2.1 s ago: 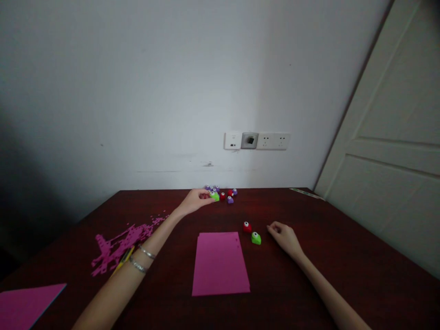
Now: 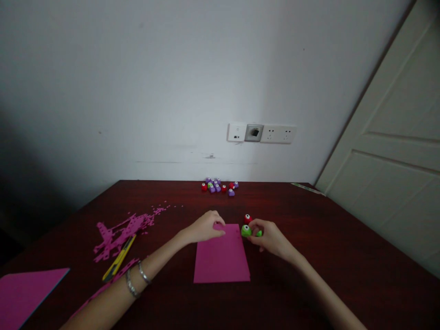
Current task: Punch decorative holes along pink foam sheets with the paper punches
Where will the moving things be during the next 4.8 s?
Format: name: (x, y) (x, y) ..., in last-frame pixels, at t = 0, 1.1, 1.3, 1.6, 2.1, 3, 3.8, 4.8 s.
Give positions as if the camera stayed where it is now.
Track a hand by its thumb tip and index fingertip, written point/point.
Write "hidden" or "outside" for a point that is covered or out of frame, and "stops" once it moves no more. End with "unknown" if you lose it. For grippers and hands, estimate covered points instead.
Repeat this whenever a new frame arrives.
left hand: (227, 234)/(227, 229) (217, 242)/(216, 226) (218, 243)/(216, 228) (215, 226)/(215, 227) stops

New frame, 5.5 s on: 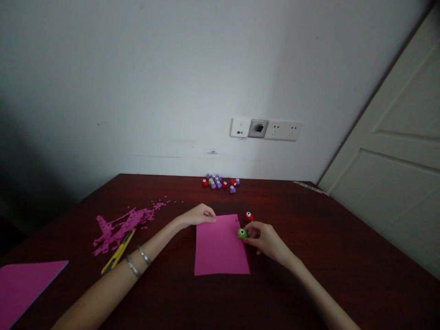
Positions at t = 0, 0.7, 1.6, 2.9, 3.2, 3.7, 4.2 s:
left hand: (218, 222)/(217, 222) (222, 232)/(222, 217) unknown

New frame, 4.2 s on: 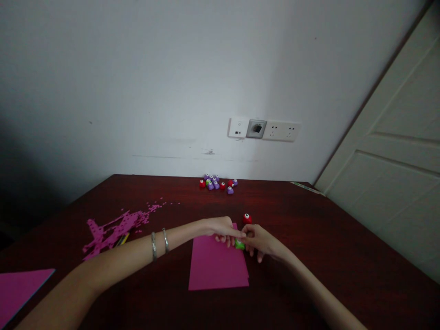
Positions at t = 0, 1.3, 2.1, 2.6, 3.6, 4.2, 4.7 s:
green paper punch: (240, 244) (240, 244) (239, 244) (239, 242) (238, 241) (247, 244) (270, 223)
left hand: (248, 238)/(234, 246) (246, 243)/(233, 248) (236, 272)/(231, 230) unknown
right hand: (238, 238)/(242, 238) (234, 238)/(241, 238) (238, 237)/(241, 239) (240, 235)/(242, 239) (241, 246)/(240, 243) (249, 248)/(250, 247) (271, 228)/(272, 227)

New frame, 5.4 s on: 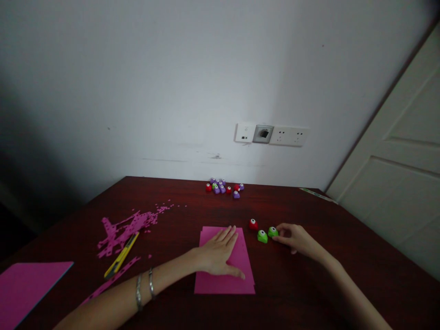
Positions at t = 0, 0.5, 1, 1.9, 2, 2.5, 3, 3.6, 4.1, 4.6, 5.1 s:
red paper punch: (208, 188) (208, 188) (208, 188) (209, 187) (209, 188) (214, 179) (231, 206) (239, 228) (244, 237) (243, 239) (259, 242)
left hand: (240, 278)/(239, 233) (222, 216)/(221, 197) (209, 190)/(204, 186) (212, 190)/(208, 186) (211, 190)/(208, 187) (214, 181)/(212, 178) (228, 210)/(228, 203) (236, 233)/(236, 223) (242, 241)/(242, 232) (244, 246)/(243, 235) (223, 242)/(221, 230)
right hand: (273, 236)/(275, 234) (284, 220)/(288, 233) (284, 221)/(288, 233) (284, 221)/(289, 233) (285, 221)/(289, 233) (285, 220)/(289, 232) (285, 221)/(289, 233) (268, 224)/(267, 222) (244, 246)/(245, 236) (244, 245)/(245, 239) (260, 246)/(261, 240)

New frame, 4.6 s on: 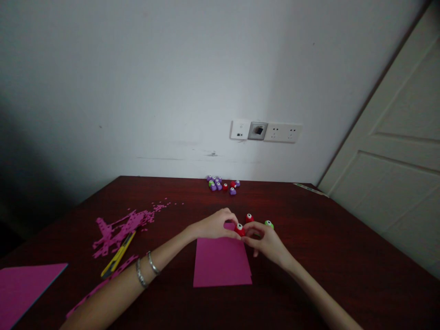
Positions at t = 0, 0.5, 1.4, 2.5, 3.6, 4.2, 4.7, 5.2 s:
pink foam sheet: (221, 254) (221, 253) (222, 255) (222, 244) (221, 241) stops
red paper punch: (240, 230) (255, 232) (249, 233) stops
left hand: (241, 239)/(240, 229) (220, 237)/(218, 226) (218, 240)/(217, 229) (218, 218)/(218, 218) (217, 215)/(218, 216) stops
right hand: (241, 239)/(242, 233) (256, 238)/(257, 233) (250, 238)/(250, 235) stops

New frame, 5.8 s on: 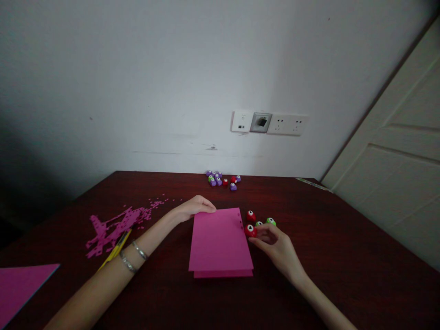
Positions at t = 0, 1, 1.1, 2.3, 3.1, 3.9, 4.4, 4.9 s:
pink foam sheet: (219, 239) (218, 245) (218, 245) (219, 243) (220, 245) (219, 251) (220, 251) hidden
red paper punch: (250, 231) (244, 241) (244, 241) (246, 242) (244, 242) (243, 245) stops
left hand: (216, 212)/(217, 212) (216, 217)/(217, 217) (216, 217)/(217, 217) (216, 216)/(217, 216) (217, 218)/(218, 218) (227, 240)/(230, 218) (228, 269)/(233, 225) unknown
right hand: (251, 238)/(254, 233) (246, 248)/(246, 241) (246, 248)/(246, 241) (248, 247)/(246, 240) (246, 247)/(245, 240) (246, 251)/(243, 245) stops

